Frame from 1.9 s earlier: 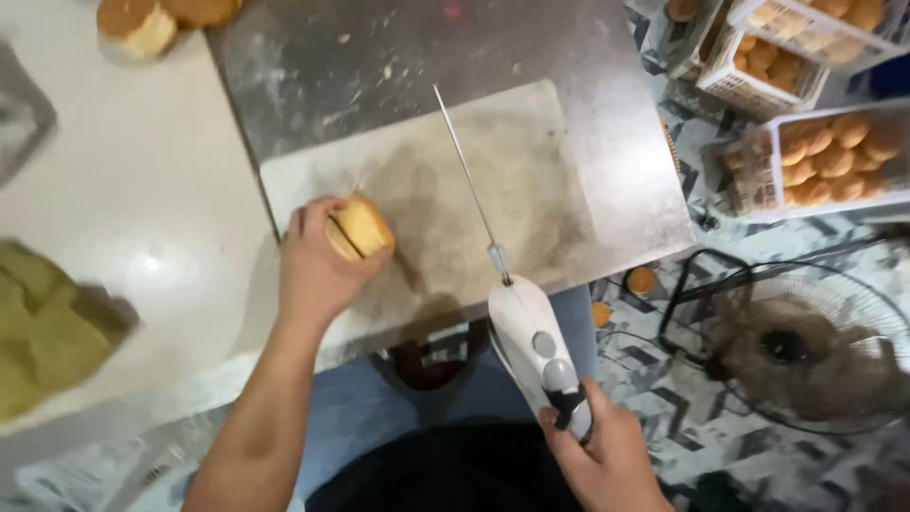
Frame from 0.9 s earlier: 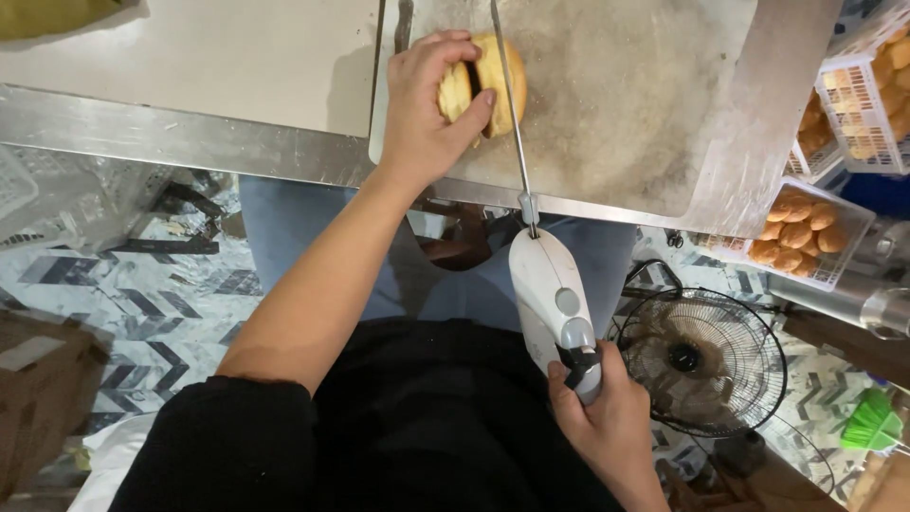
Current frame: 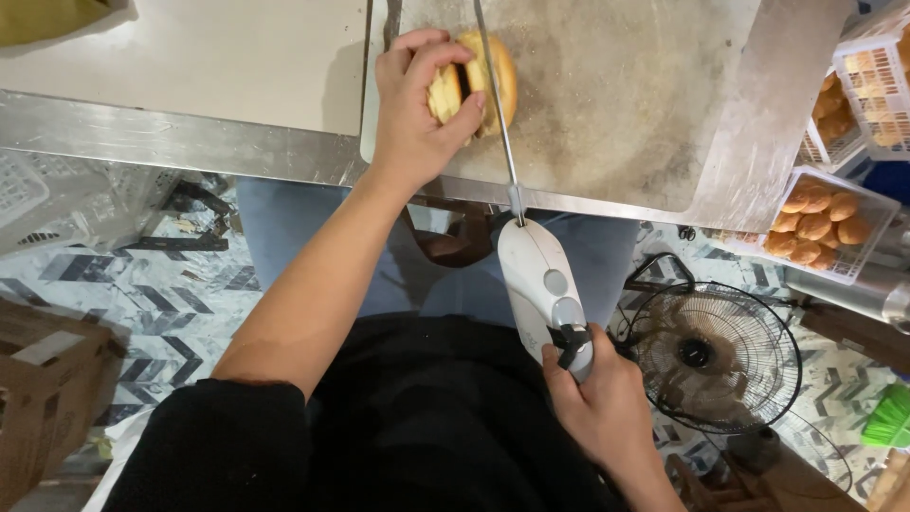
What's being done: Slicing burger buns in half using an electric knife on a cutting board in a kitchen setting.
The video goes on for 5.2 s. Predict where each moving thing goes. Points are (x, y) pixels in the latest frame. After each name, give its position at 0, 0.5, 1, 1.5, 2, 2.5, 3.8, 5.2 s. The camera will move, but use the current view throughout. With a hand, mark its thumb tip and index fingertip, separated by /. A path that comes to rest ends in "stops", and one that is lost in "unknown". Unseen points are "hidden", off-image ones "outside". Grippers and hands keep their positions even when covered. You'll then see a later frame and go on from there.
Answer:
white electric knife: (533, 263) (525, 255) (523, 247) (551, 245) (528, 249) (526, 249) (536, 242) (616, 297)
burger bun: (489, 82) (491, 84) (502, 83) (535, 60) (535, 60) (535, 60) (535, 60) hidden
burger bun: (444, 94) (444, 96) (444, 97) (458, 90) (464, 89) (466, 85) (485, 81) hidden
left hand: (478, 104)/(470, 62) (477, 106)/(470, 67) (471, 105)/(467, 73) (454, 101)/(439, 46) (466, 96)/(451, 51) (468, 90)/(449, 43) (458, 84)/(449, 46) outside
right hand: (552, 360)/(567, 341) (543, 344)/(558, 337) (542, 320)/(555, 330) (561, 348)/(574, 339) (547, 353)/(561, 337) (545, 349)/(558, 335) (549, 337)/(565, 325) (590, 405)/(596, 387)

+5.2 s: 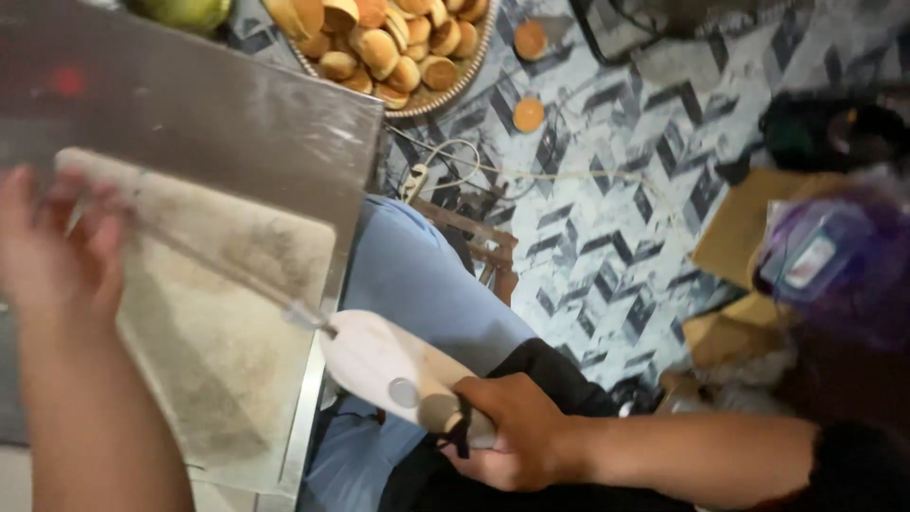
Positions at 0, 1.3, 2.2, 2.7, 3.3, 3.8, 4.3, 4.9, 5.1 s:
white electric knife: (377, 358) hidden hidden hidden (398, 281) (356, 333) (339, 344) (324, 351) (319, 358)
burger bun: hidden hidden hidden outside (137, 400) (143, 409) (140, 415) (131, 417) (132, 414)
burger bun: hidden hidden hidden outside (192, 384) (189, 376) stops
left hand: (23, 190)/(24, 176) outside unknown

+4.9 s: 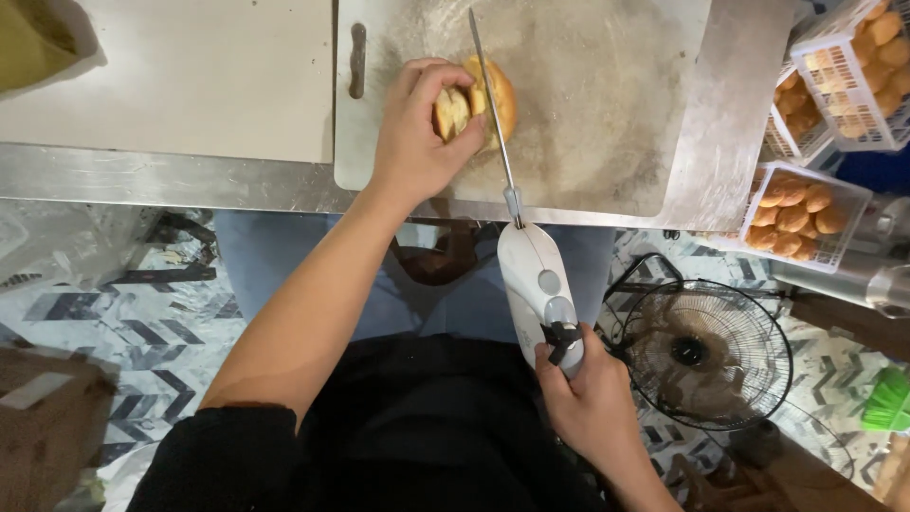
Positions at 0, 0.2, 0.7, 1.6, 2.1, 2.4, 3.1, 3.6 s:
white electric knife: (530, 262) (526, 260) (513, 254) (510, 276) (513, 275) (508, 269) (500, 268) (513, 267)
burger bun: (492, 101) (494, 101) (496, 106) (523, 96) stops
left hand: (480, 123)/(468, 87) (479, 123)/(469, 87) (473, 123)/(467, 92) (433, 123)/(411, 78) (441, 129)/(422, 86) (441, 133)/(418, 87) (433, 143)/(411, 104) (431, 128)/(416, 72)
right hand: (544, 358)/(555, 339) (540, 354)/(553, 338) (531, 335)/(542, 332) (535, 375)/(555, 341) (539, 371)/(558, 343) (534, 366)/(552, 344) (529, 354)/(548, 336) (537, 351)/(551, 339)

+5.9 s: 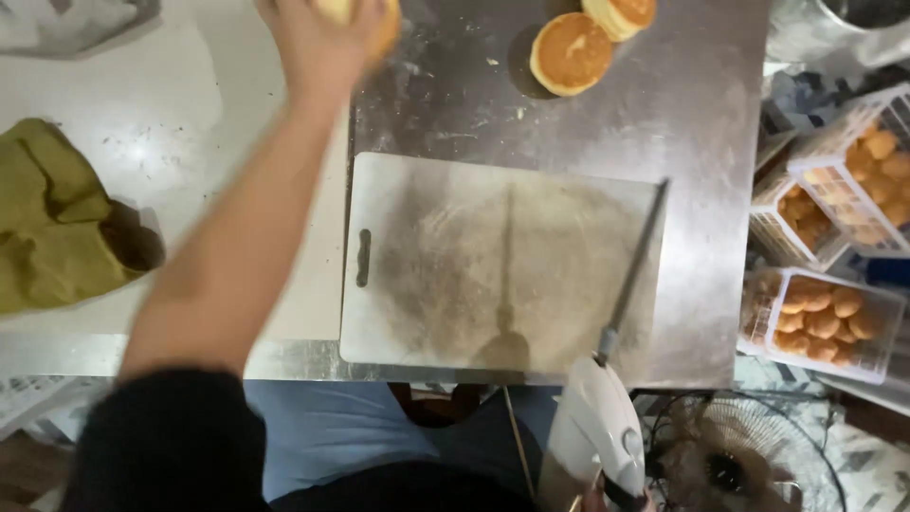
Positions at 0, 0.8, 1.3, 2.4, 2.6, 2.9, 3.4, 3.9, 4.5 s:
white electric knife: hidden (539, 427) (496, 425) (483, 415) (481, 414) (477, 412) (468, 403) (485, 404) (469, 417)
burger bun: hidden (453, 253) (439, 263) (442, 263) (440, 264) (439, 266) (439, 266) (448, 265) (448, 265)
burger bun: hidden (411, 293) (385, 313) stops

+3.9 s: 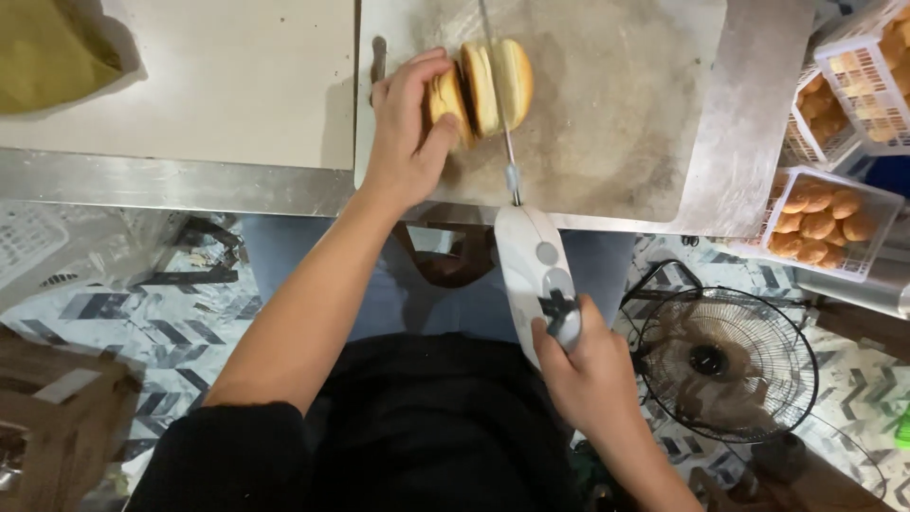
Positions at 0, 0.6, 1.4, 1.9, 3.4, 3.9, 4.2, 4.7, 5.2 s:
white electric knife: (529, 247) (512, 262) (509, 257) (500, 248) (637, 317) (636, 304) (635, 295) (636, 272) (670, 279)
burger bun: (449, 105) (452, 107) (452, 109) (452, 110) outside outside outside outside hidden
burger bun: hidden hidden hidden hidden hidden hidden hidden (402, 17) (474, 94)
left hand: (449, 124)/(449, 67) (451, 118)/(436, 78) (457, 126)/(441, 92) (454, 129)/(443, 97) unknown
right hand: (539, 332)/(556, 327) (530, 357)/(550, 344) (526, 346)/(546, 336) (514, 327)/(537, 315) (779, 318)/(801, 296) unknown

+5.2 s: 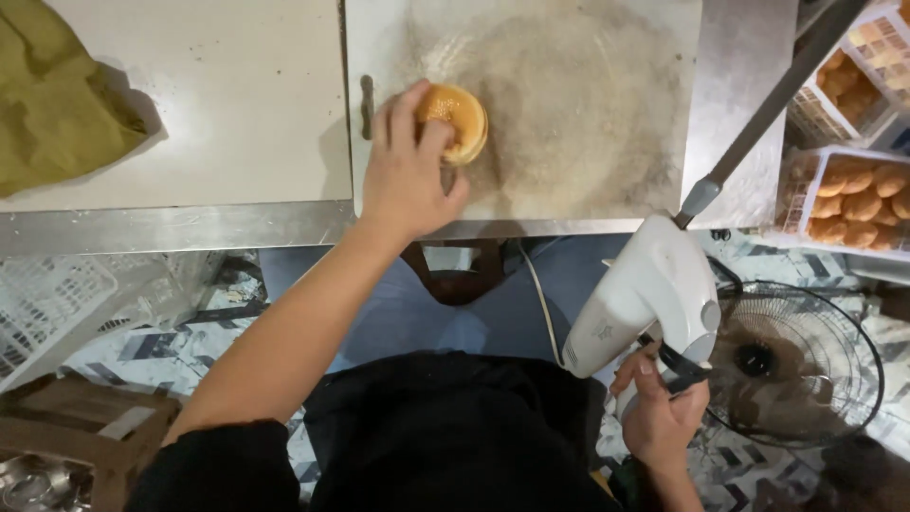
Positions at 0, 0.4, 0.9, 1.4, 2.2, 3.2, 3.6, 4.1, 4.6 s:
white electric knife: (657, 277) (656, 289) (551, 341) (525, 295) (504, 288) (487, 281) (496, 277) (493, 284) (492, 283)
burger bun: (451, 118) (449, 126) (448, 136) (435, 136) (439, 139) (439, 143) (446, 133) (459, 122) (459, 122)
burger bun: (461, 148) (441, 148) (418, 147) (406, 152) (410, 158) (412, 163) (406, 161) (413, 145) (414, 145)
left hand: (455, 163)/(442, 137) (462, 155)/(492, 117) (443, 155)/(429, 113) (436, 159)/(407, 120) (442, 164)/(414, 126) (442, 169)/(418, 133) (433, 168)/(408, 129) (421, 155)/(400, 126) (421, 157)/(401, 129)
right hand: (643, 368)/(658, 335) (640, 388)/(651, 361) (580, 443)/(598, 417) (540, 397)/(561, 369) (519, 378)/(536, 365) (503, 354)/(522, 352) (509, 351)/(525, 348) (512, 376)/(530, 368) (511, 373)/(530, 364)

